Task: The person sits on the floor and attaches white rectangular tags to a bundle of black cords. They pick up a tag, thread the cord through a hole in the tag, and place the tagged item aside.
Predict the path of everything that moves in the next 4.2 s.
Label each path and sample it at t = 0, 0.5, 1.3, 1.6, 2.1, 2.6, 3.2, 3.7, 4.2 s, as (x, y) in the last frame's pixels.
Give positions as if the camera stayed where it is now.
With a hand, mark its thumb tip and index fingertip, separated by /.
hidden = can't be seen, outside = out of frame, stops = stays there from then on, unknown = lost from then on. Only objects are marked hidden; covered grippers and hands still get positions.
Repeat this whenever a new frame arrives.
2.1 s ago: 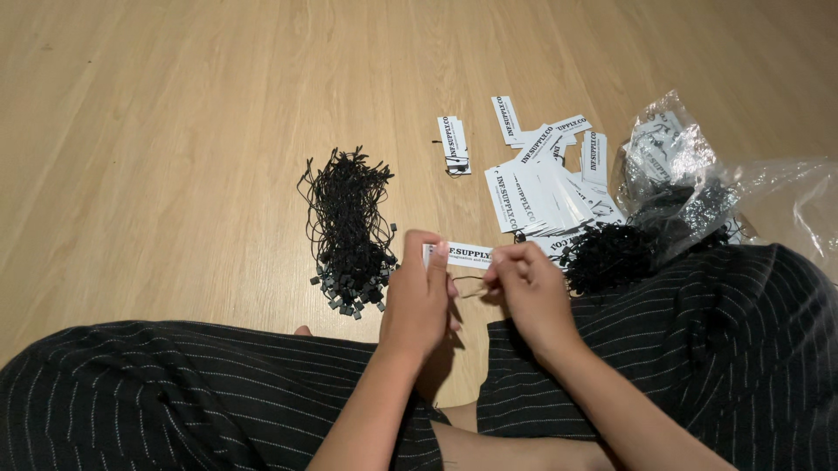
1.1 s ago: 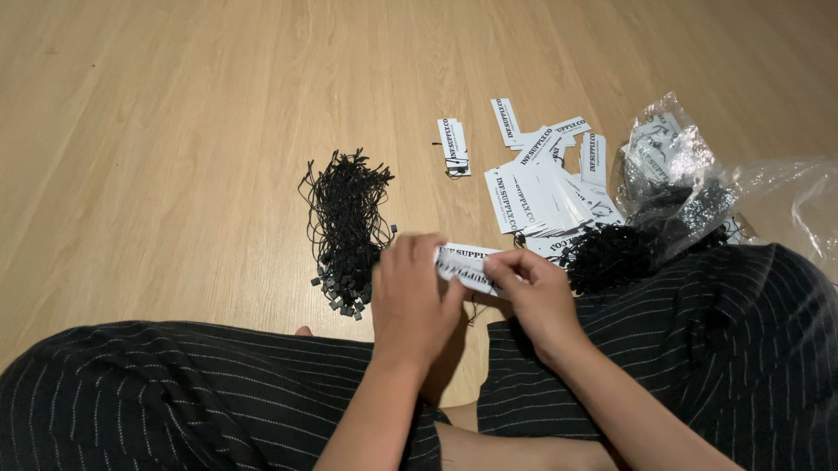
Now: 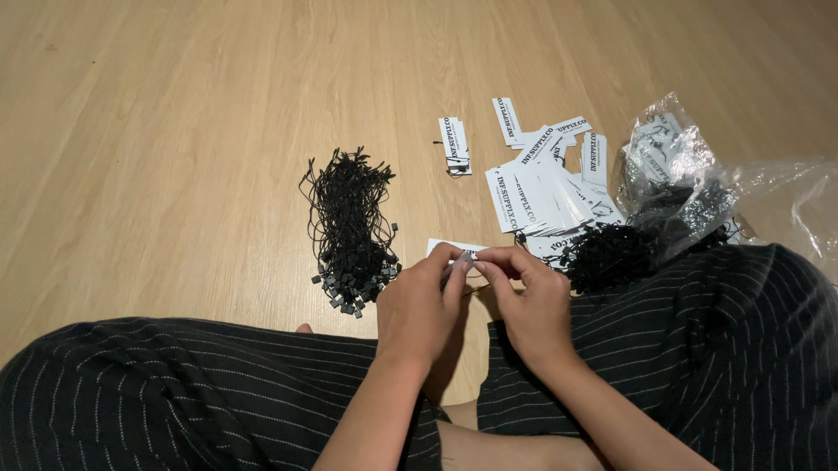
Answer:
white printed tag: (465, 263) (461, 279) (467, 280) (466, 280) (470, 279) (469, 263) (445, 260) (445, 267) (470, 256)
black cord with clasp: (477, 287) hidden hidden hidden (466, 308) (491, 268) (455, 248) (462, 258) (453, 256)
left hand: (464, 268)/(465, 268) (473, 277)/(484, 265) (475, 277)/(487, 264) (471, 272)/(486, 260) (468, 276)/(486, 264) (457, 277)/(468, 264) (467, 261)/(458, 265) (465, 262)/(464, 265) (452, 256)/(444, 260)
right hand: (479, 264)/(476, 259) (480, 271)/(475, 254) (477, 269)/(482, 267) (475, 267)/(472, 260) (469, 269)/(463, 273) (517, 240)/(509, 240) (467, 265)/(461, 268) (473, 277)/(468, 274) (461, 281)/(463, 277)

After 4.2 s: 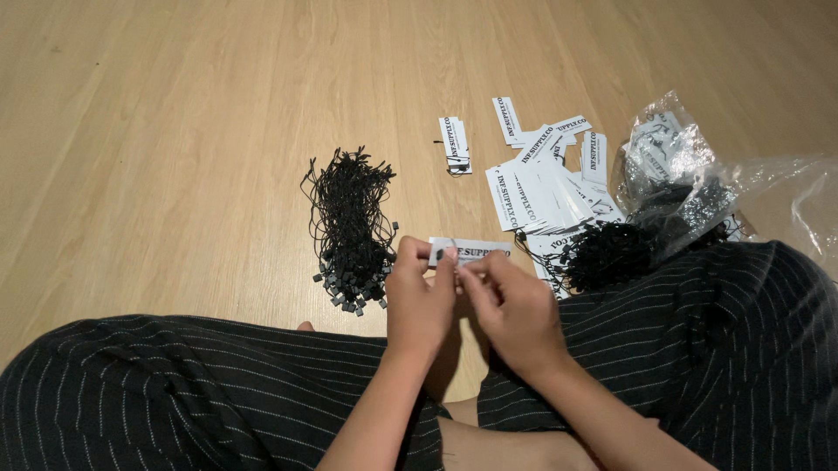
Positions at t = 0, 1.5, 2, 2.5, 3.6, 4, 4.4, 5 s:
white printed tag: (470, 254) (454, 272) (481, 260) (512, 281) (482, 272) (486, 279) (484, 277) (490, 296)
black cord with clasp: (453, 254) (453, 267) (460, 264) (489, 283) (462, 270) (462, 274) (457, 270) (467, 280)
left hand: (452, 254)/(444, 258) (448, 265)/(440, 273) (451, 246)/(461, 266) (491, 290)/(484, 304) (469, 268)/(470, 280) (465, 266)/(465, 283) (479, 267)/(471, 287) (464, 281)/(457, 302)
right hand: (461, 278)/(463, 274) (460, 280)/(467, 279) (492, 280)/(493, 263) (481, 265)/(479, 260) (466, 285)/(470, 271) (477, 275)/(470, 257) (478, 274)/(475, 258) (515, 278)/(516, 284)

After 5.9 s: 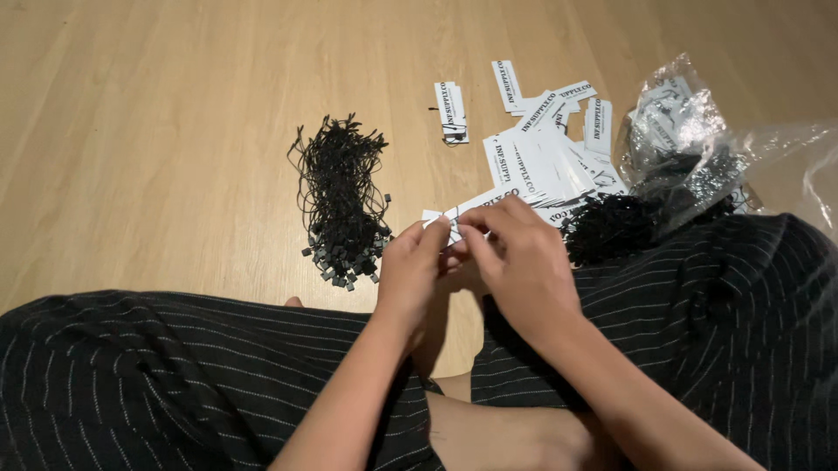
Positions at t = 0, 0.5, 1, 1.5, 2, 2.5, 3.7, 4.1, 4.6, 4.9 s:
white printed tag: (469, 212) (463, 203) (481, 183) (446, 102) (450, 108) stops
black cord with clasp: (452, 225) (459, 234) (483, 209) (446, 117) stops
white printed tag: (435, 216) (435, 216) (435, 216) (435, 216) (435, 216) (500, 195) (466, 223) (458, 232) (470, 253) (445, 303)
black cord with clasp: hidden hidden hidden hidden hidden hidden hidden (389, 220) (402, 229) (447, 274)
left hand: (452, 219)/(461, 238) (452, 209)/(463, 225) (480, 195)/(471, 196) (434, 110)/(435, 117) (433, 107)/(420, 129) (453, 271)/(439, 251) (358, 276)/(364, 249) (434, 251)/(437, 222) (444, 261)/(462, 222) (438, 251)/(461, 222)
right hand: (464, 229)/(460, 224) (474, 239)/(463, 225) (489, 200)/(499, 188) (529, 188)/(520, 183) (510, 202)/(501, 192) (466, 266)/(468, 236) (475, 248)/(476, 243) (465, 253)/(462, 251) (449, 270)/(441, 250) (456, 285)/(450, 284)

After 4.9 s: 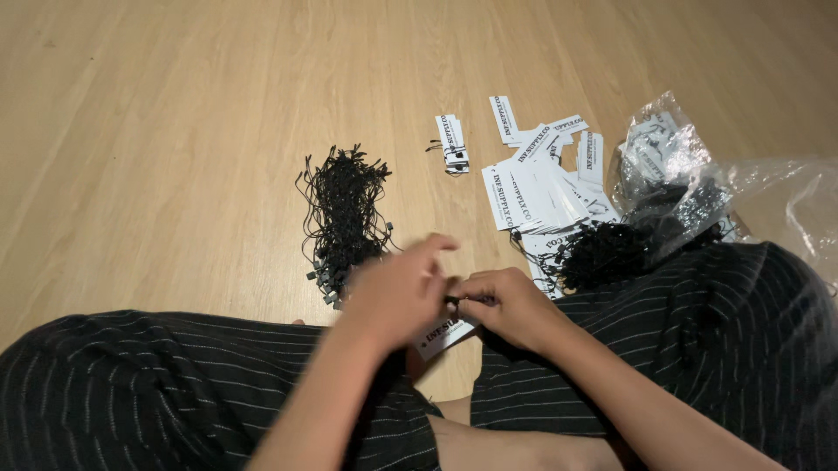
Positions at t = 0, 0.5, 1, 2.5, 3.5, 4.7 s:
white printed tag: (448, 332) (449, 329) (448, 328) (459, 325) (461, 288) (512, 364)
black cord with clasp: (448, 300) (424, 281) (423, 281) (477, 281) (443, 337) (484, 285)
black cord with clasp: hidden (416, 262) (412, 260) (421, 256) (437, 264) (437, 264)
left hand: (439, 279)/(461, 250) (354, 197)/(365, 187) (385, 212)/(394, 205) (249, 229)/(262, 246) (465, 268)/(474, 285) (520, 329)/(507, 355)
right hand: (456, 310)/(451, 310) (459, 306)/(447, 303) (460, 304)/(445, 297) (464, 281)/(456, 279) (471, 268)/(460, 255) (481, 258)/(484, 262)

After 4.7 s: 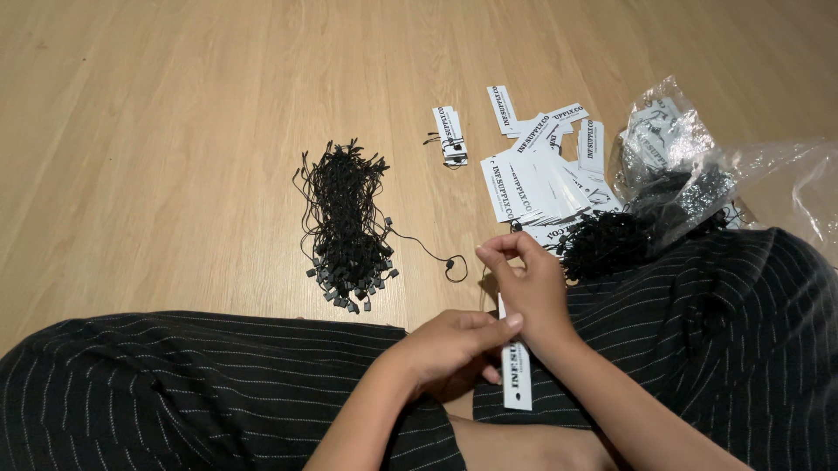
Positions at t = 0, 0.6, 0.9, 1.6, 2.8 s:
white printed tag: (515, 356) (402, 262) (405, 263) (435, 264) (439, 297)
black cord with clasp: (486, 277) (454, 300) (434, 322) (483, 255) (459, 263)
left hand: (522, 321)/(509, 347) (404, 241)/(415, 258) (407, 239)/(420, 257) (440, 269)/(429, 292) (444, 267)/(452, 265)
right hand: (482, 250)/(485, 255) (477, 246)/(471, 242) (462, 278)/(450, 278) (486, 246)/(480, 247) (464, 269)/(462, 270)

